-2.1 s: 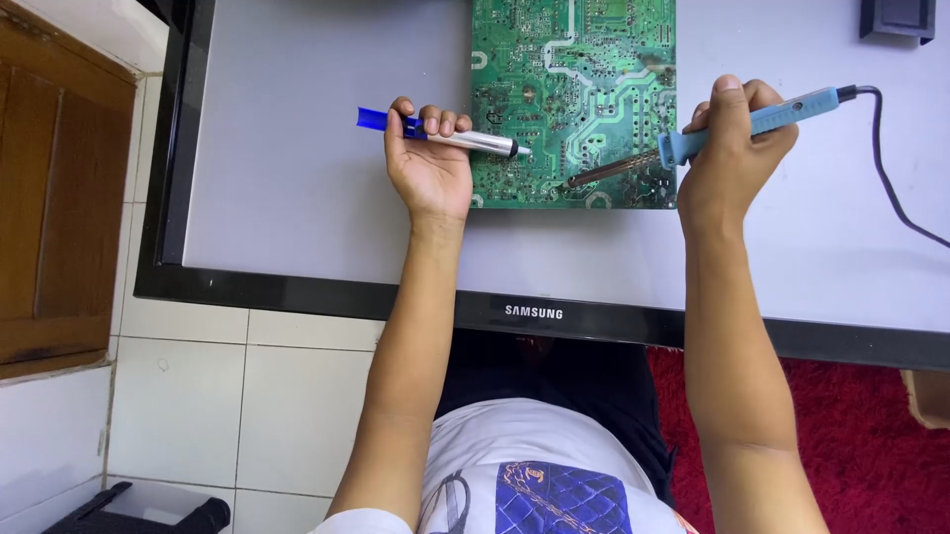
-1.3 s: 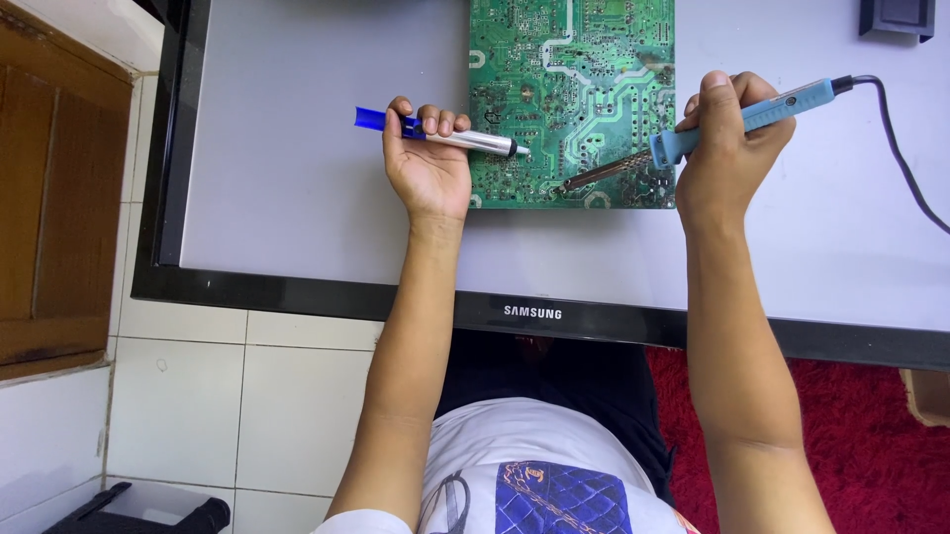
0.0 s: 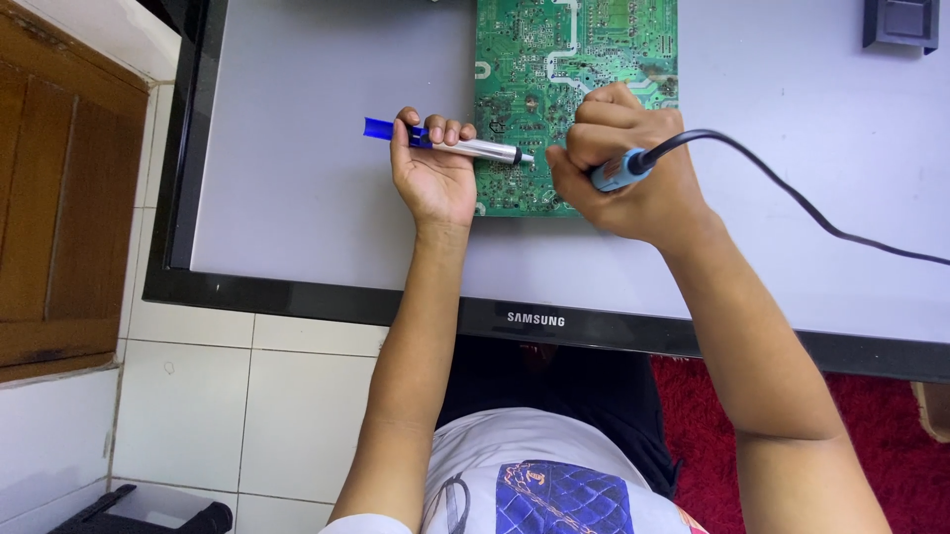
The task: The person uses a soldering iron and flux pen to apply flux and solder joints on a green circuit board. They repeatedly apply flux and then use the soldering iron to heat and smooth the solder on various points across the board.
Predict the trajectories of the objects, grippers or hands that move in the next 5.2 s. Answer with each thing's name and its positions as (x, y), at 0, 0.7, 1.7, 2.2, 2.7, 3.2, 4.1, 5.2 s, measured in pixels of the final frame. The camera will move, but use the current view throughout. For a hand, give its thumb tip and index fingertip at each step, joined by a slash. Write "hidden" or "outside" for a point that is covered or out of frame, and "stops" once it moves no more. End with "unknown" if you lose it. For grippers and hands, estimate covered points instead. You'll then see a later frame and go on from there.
blue and silver desoldering pump pen: (448, 144) (448, 143) (447, 143) (446, 144) (447, 144) (445, 146) (444, 145) (419, 135)
light blue soldering iron: (613, 174) (694, 127) (706, 175) (709, 179) (707, 184) (706, 183) (678, 178) (656, 158)
left hand: (399, 121)/(413, 128) (402, 121)/(416, 127) (399, 121)/(413, 129) (397, 123)/(411, 129) (399, 122)/(413, 129) (398, 124)/(412, 130) (397, 125)/(411, 133) (369, 115)/(389, 120)
right hand: (550, 149)/(599, 181) (676, 77)/(706, 128) (686, 145)/(715, 172) (698, 148)/(719, 178) (700, 154)/(719, 184) (697, 153)/(715, 180) (657, 152)/(681, 180) (635, 138)/(671, 164)

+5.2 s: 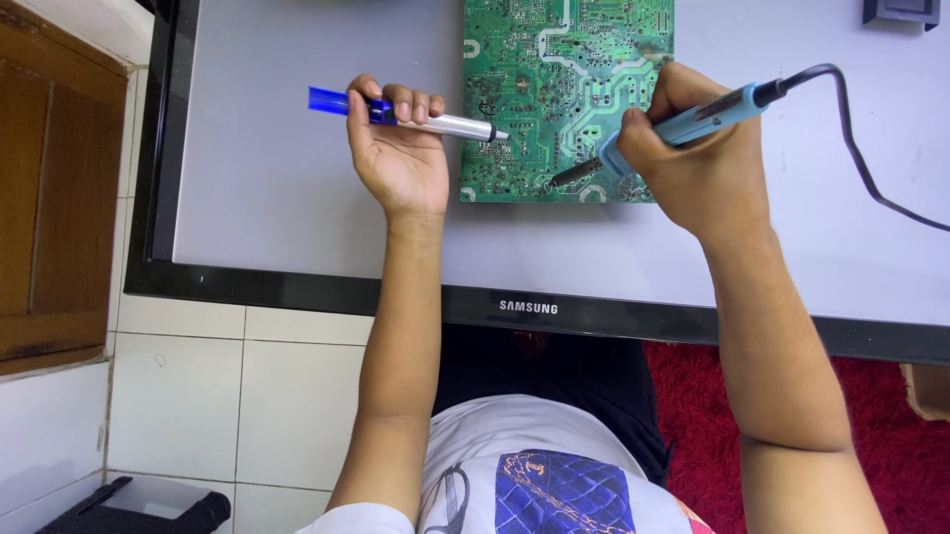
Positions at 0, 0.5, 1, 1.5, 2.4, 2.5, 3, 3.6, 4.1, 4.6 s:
blue and silver desoldering pump pen: (408, 117) (448, 122) (455, 127) (460, 134) (472, 138) (471, 138) (466, 144) (476, 143) (481, 144) (490, 142)
light blue soldering iron: (655, 138) (654, 131) (650, 128) (660, 127) (653, 135) (658, 131) (628, 148) (658, 161) (645, 184) (679, 185)
left hand: (355, 96)/(376, 102) (420, 93)/(444, 105) (432, 103)/(456, 112) (439, 105)/(463, 118) (456, 112)/(475, 124) (454, 112)/(474, 123) (447, 117)/(469, 128) (460, 117)/(479, 126) (466, 118)/(484, 128) (478, 117)/(496, 128)
right hand: (633, 118)/(670, 144) (633, 112)/(671, 138) (628, 114)/(670, 133) (633, 108)/(670, 134) (625, 121)/(676, 141) (631, 115)/(676, 137) (590, 139)/(647, 154) (620, 147)/(669, 172) (607, 171)/(660, 183) (653, 163)/(689, 190)

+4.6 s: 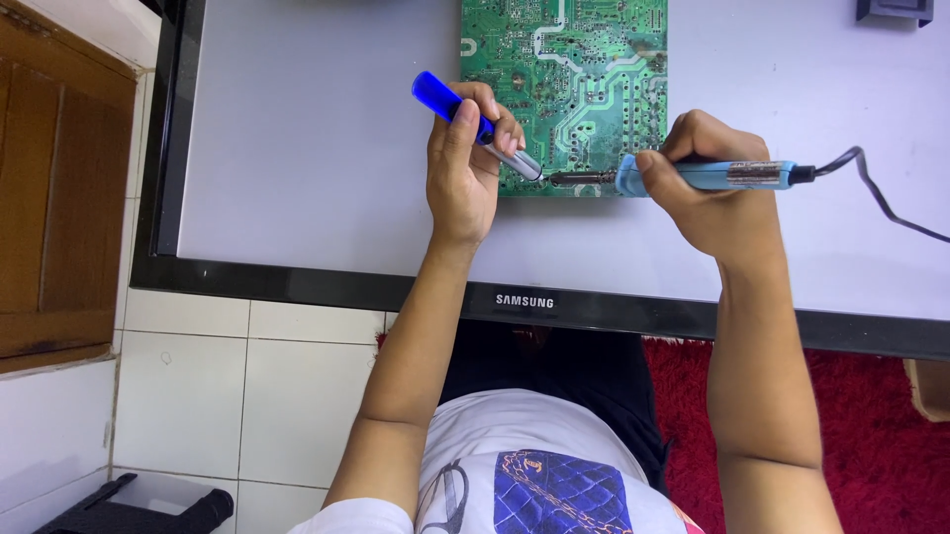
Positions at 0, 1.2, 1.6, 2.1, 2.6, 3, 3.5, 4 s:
blue and silver desoldering pump pen: (482, 132) (380, 117) (401, 123) (408, 109) (357, 101) (394, 108) (454, 117) (476, 122)
light blue soldering iron: (669, 175) (706, 157) (704, 156) (686, 152) (654, 138) (654, 131) (671, 131) (683, 141)
left hand: (471, 107)/(489, 118) (316, 96)/(390, 117) (380, 103)/(411, 112) (404, 91)/(416, 97) (334, 86)/(349, 88) (373, 90)/(389, 97) (446, 100)/(460, 109) (469, 106)/(484, 113)
right hand: (645, 154)/(680, 180) (692, 126)/(717, 160) (689, 125)/(718, 154) (661, 124)/(693, 159) (625, 119)/(668, 145) (626, 110)/(669, 140) (648, 109)/(688, 140) (660, 116)/(696, 150)

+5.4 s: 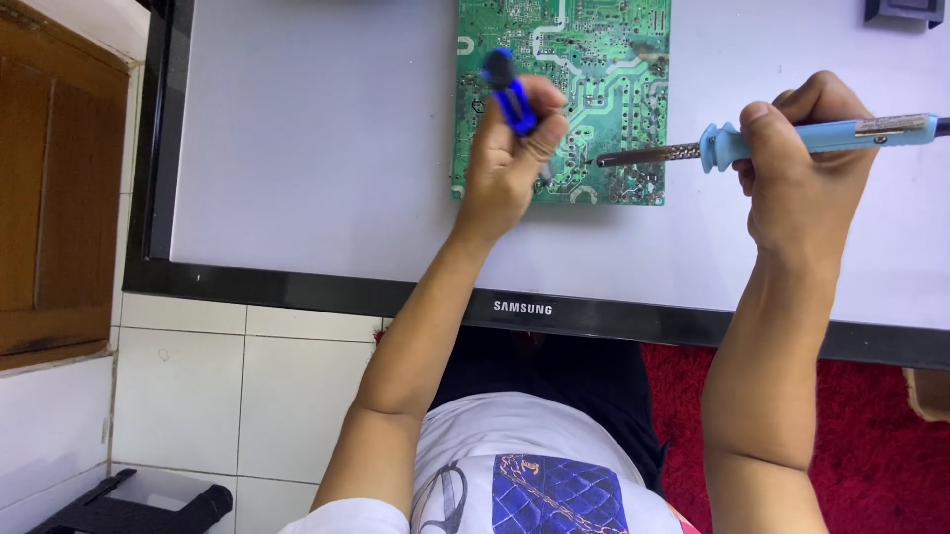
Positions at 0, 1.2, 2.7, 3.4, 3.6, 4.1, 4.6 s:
blue and silver desoldering pump pen: (521, 122) (403, 116) (393, 138) (361, 123) (351, 120) (449, 131) (453, 139)
light blue soldering iron: (766, 142) (640, 148) (628, 137) (618, 125) (632, 108) (643, 132) (626, 133)
left hand: (560, 123)/(560, 106) (399, 97)/(425, 103) (372, 119)/(410, 135) (346, 106)/(370, 111) (333, 105)/(359, 109) (440, 111)/(466, 121) (443, 123)/(468, 129)
right hand: (752, 105)/(781, 146) (610, 126)/(642, 155) (596, 123)/(637, 148) (588, 110)/(628, 130) (611, 90)/(643, 116) (618, 109)/(660, 140) (601, 111)/(643, 137)

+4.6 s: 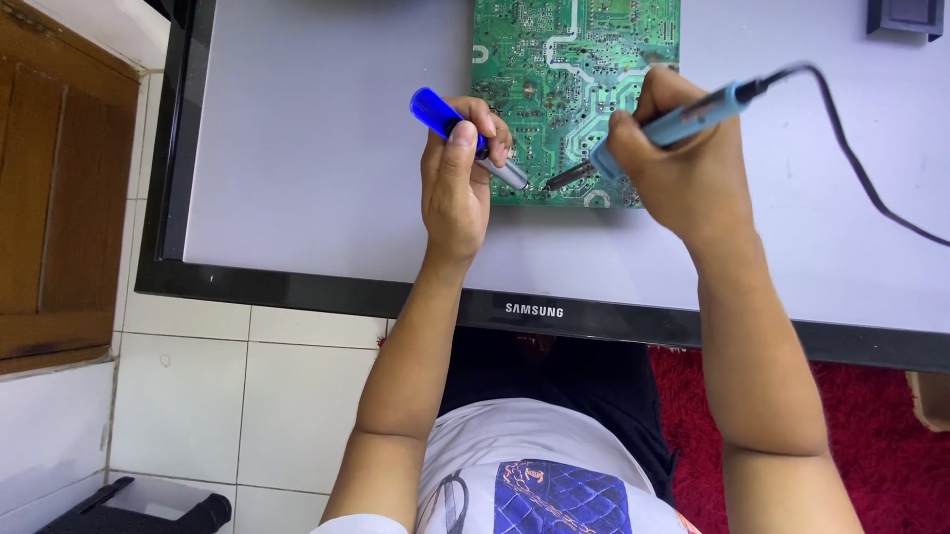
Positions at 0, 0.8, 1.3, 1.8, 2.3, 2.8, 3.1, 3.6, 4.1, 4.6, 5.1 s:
blue and silver desoldering pump pen: (475, 144) (496, 144) (479, 142) (448, 133) (460, 133) (457, 137) (458, 139) (478, 141) (503, 145) (461, 129) (408, 144)
light blue soldering iron: (643, 139) (678, 192) (689, 177) (634, 155) (613, 161) (615, 128) (637, 138) (679, 128) (725, 160) (728, 156) (674, 159)
left hand: (466, 128)/(490, 135) (490, 128)/(512, 133) (469, 127)/(492, 133) (435, 118)/(457, 124) (448, 119)/(469, 125) (446, 122)/(467, 128) (445, 124)/(466, 130) (467, 124)/(490, 131) (495, 128)/(517, 135) (494, 121)/(483, 108) (361, 123)/(421, 149)
right hand: (618, 119)/(660, 143) (662, 157)/(689, 192) (676, 146)/(704, 179) (605, 142)/(652, 160) (583, 152)/(633, 161) (586, 116)/(634, 133) (602, 128)/(653, 144) (654, 108)/(693, 136) (711, 127)/(740, 162) (715, 122)/(744, 156) (658, 127)/(687, 160)

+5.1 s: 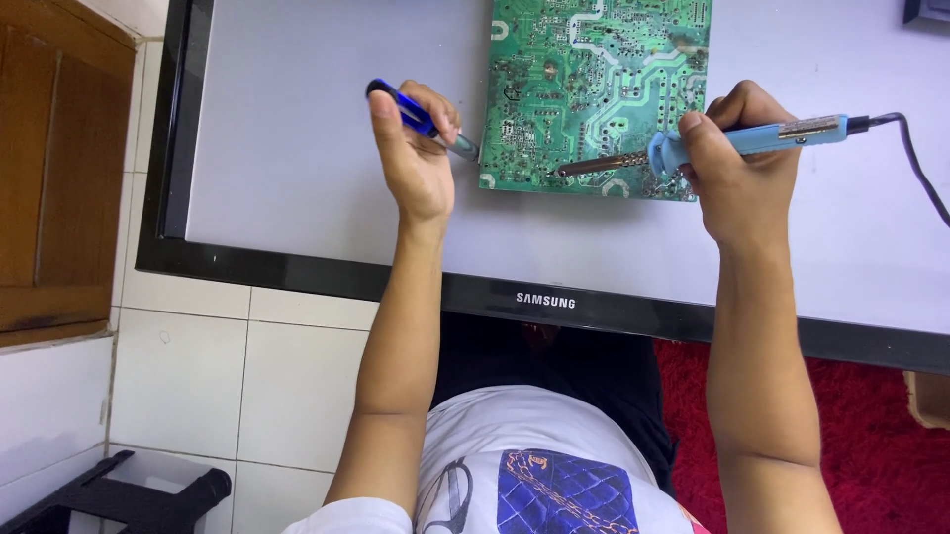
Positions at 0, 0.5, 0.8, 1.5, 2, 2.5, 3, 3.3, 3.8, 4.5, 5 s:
blue and silver desoldering pump pen: (426, 123) (435, 109) (433, 112) (435, 113) (436, 113) (432, 110) (431, 111) (409, 109) (464, 104) stops
light blue soldering iron: (704, 148) (692, 157) (655, 148) (705, 127) (708, 105) (698, 92) (626, 60) (630, 51) (650, 56) (676, 66) (672, 69)
left hand: (378, 99)/(439, 129) (432, 95)/(460, 90) (426, 97)/(455, 98) (428, 97)/(454, 100) (430, 98)/(457, 102) (423, 98)/(452, 100) (422, 96)/(449, 99) (387, 92)/(412, 92) (417, 82)/(425, 81) (424, 75)/(433, 75) (424, 74)/(433, 75)
right hand: (688, 114)/(717, 150) (672, 125)/(697, 163) (627, 118)/(676, 153) (697, 97)/(729, 136) (692, 70)/(728, 106) (681, 59)/(708, 88) (598, 29)/(623, 35) (610, 15)/(622, 26) (635, 13)/(657, 36) (666, 30)/(682, 57) (663, 32)/(679, 57)

